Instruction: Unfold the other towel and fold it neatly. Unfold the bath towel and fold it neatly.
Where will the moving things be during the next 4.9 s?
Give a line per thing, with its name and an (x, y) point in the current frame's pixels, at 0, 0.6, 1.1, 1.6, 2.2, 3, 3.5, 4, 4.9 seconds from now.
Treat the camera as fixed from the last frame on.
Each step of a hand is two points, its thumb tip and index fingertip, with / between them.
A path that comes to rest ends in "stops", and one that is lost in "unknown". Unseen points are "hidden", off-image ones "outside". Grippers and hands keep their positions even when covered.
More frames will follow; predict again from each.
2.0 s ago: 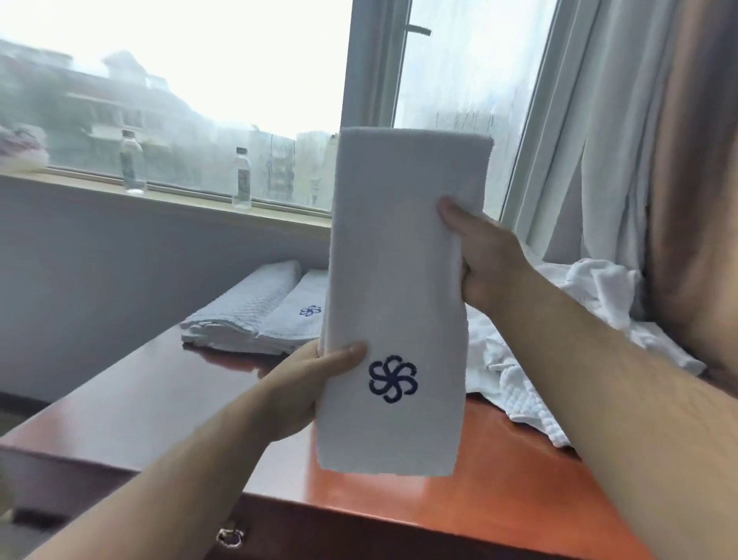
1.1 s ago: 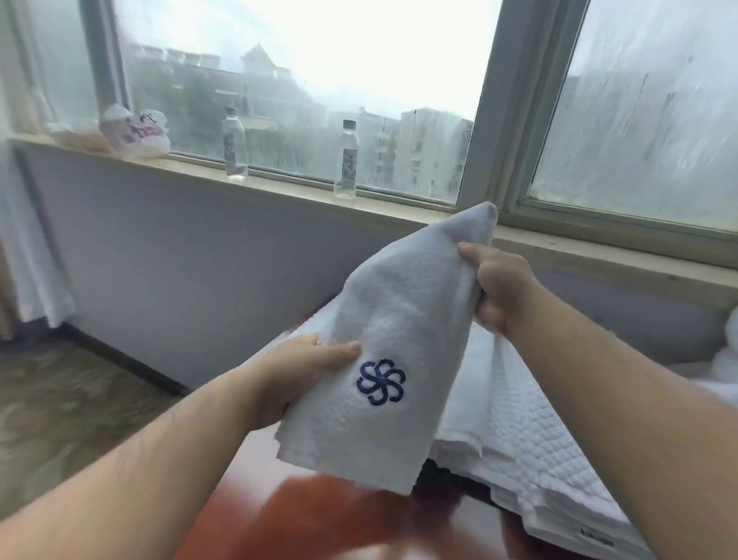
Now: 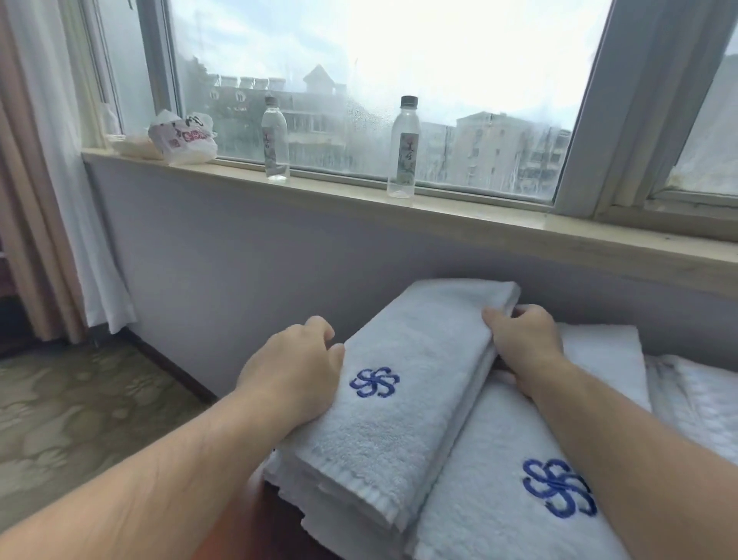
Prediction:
white towel with blue flower logo: (404, 375) (413, 367) (395, 341) stops
left hand: (344, 332)/(336, 335) (447, 430)/(378, 383) outside/(420, 441) unknown
right hand: (486, 310)/(492, 318) (452, 320)/(462, 305) outside/(606, 557) unknown

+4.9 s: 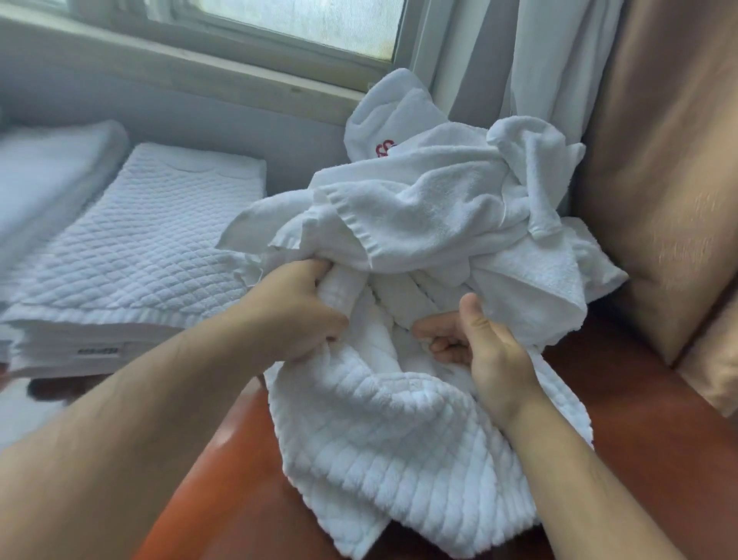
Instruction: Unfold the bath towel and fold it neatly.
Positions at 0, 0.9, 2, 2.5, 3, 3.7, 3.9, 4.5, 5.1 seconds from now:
white waffle-textured towel: (404, 433) (332, 550) outside hidden outside outside outside outside outside
left hand: (338, 322)/(352, 282) (269, 433)/(288, 328) outside/(12, 344) unknown
right hand: (474, 295)/(415, 326) (419, 329)/(403, 340) (114, 559)/(201, 459) (338, 209)/(360, 219) outside (115, 411)/(153, 351) (15, 490)/(123, 409) outside outside

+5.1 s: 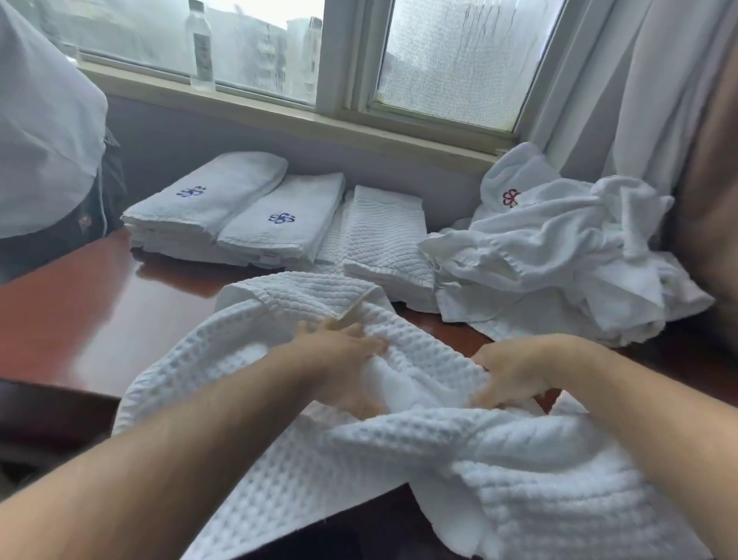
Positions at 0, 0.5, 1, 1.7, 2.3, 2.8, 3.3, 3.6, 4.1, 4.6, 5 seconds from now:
white waffle-textured towel: (398, 427) (382, 419) (397, 447) (407, 438) (400, 433) (402, 424) (425, 419) (444, 424) (433, 412) (449, 416) (461, 429)
left hand: (386, 419)/(387, 343) (372, 330)/(338, 326) (438, 409)/(445, 350) (427, 370)/(422, 325) (383, 349)/(395, 337) (402, 317)/(414, 312) (436, 320)/(442, 305) (501, 348)/(506, 317) (506, 323)/(501, 326) (521, 324)/(523, 320) (540, 380)/(555, 352)
right hand: (468, 410)/(486, 400) (436, 340)/(437, 355) (509, 430)/(548, 442) (483, 344)/(518, 317) (485, 365)/(492, 380) (533, 366)/(535, 375) (598, 332)/(565, 354) (659, 340)/(636, 352) (628, 347)/(652, 340) (638, 347)/(637, 332) (662, 340)/(642, 335)

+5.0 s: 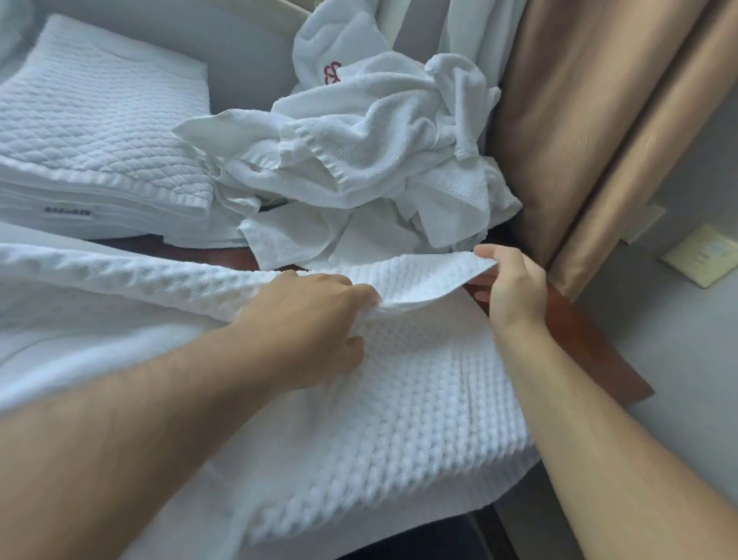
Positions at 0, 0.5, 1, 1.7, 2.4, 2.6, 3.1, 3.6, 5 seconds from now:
white waffle-textured towel: (271, 410) (287, 444) (281, 445) (250, 451) (246, 417) (243, 405) (204, 413) (143, 418) (55, 459)
left hand: (367, 326)/(385, 285) (410, 369)/(424, 348) (392, 386)/(392, 373) (379, 367)/(346, 320) (339, 334)/(327, 304) (347, 322)/(336, 289) (65, 344)/(87, 316) outside outside
right hand: (490, 253)/(472, 249) (525, 323)/(522, 313) (495, 327)/(473, 302) (425, 311)/(443, 288) (407, 293)/(445, 283) (425, 286)/(429, 286) (368, 277)/(366, 294) (106, 257)/(153, 205) (35, 312)/(114, 258)

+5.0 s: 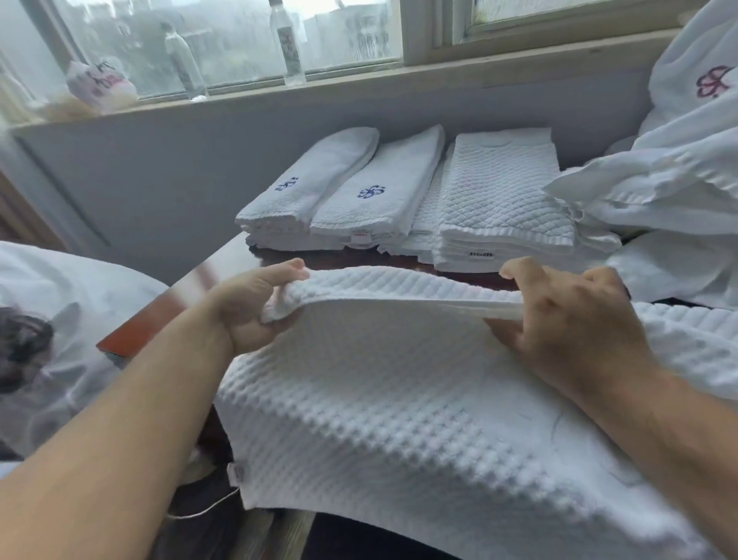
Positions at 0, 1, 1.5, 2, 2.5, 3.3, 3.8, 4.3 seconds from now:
white waffle-textured towel: (484, 410) (487, 440) (495, 413) (496, 427) (521, 420) (563, 417) (588, 387) (599, 435)
left hand: (308, 277)/(308, 266) (306, 328)/(313, 297) (395, 353)/(396, 307) (367, 370)/(380, 357) (381, 389)/(405, 330) outside (681, 426)/outside outside
right hand: (480, 315)/(519, 284) (451, 403)/(456, 390) (518, 357)/(517, 298) (495, 399)/(501, 397) (548, 424)/(536, 393) outside outside outside

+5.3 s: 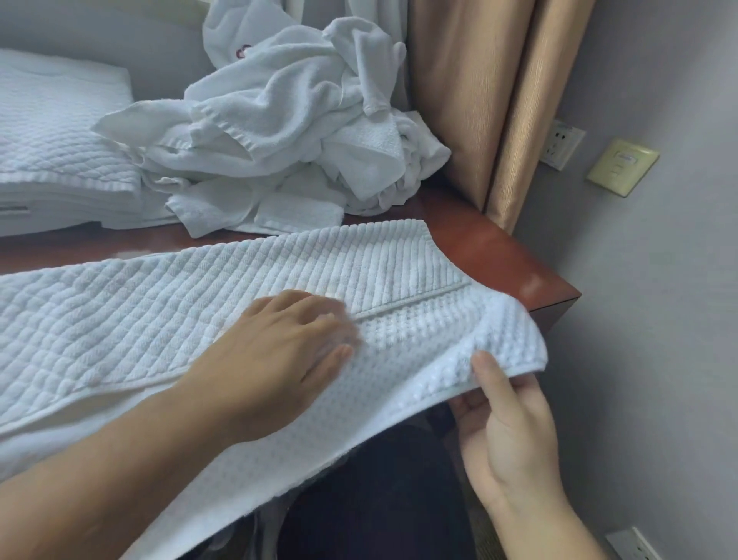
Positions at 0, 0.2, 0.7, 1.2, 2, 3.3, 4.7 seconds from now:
white waffle-textured towel: (184, 358) (191, 362) (168, 352) (196, 343) (208, 328) (105, 292) (48, 322)
left hand: (355, 343)/(365, 332) (405, 401)/(358, 390) (322, 275)/(291, 304) (318, 255)/(284, 251) (295, 236)/(267, 240) outside outside
right hand: (475, 355)/(477, 323) (472, 314)/(468, 295) (458, 240)/(441, 240) (421, 217)/(425, 219) (404, 224)/(416, 219) outside (13, 242)/(33, 249)

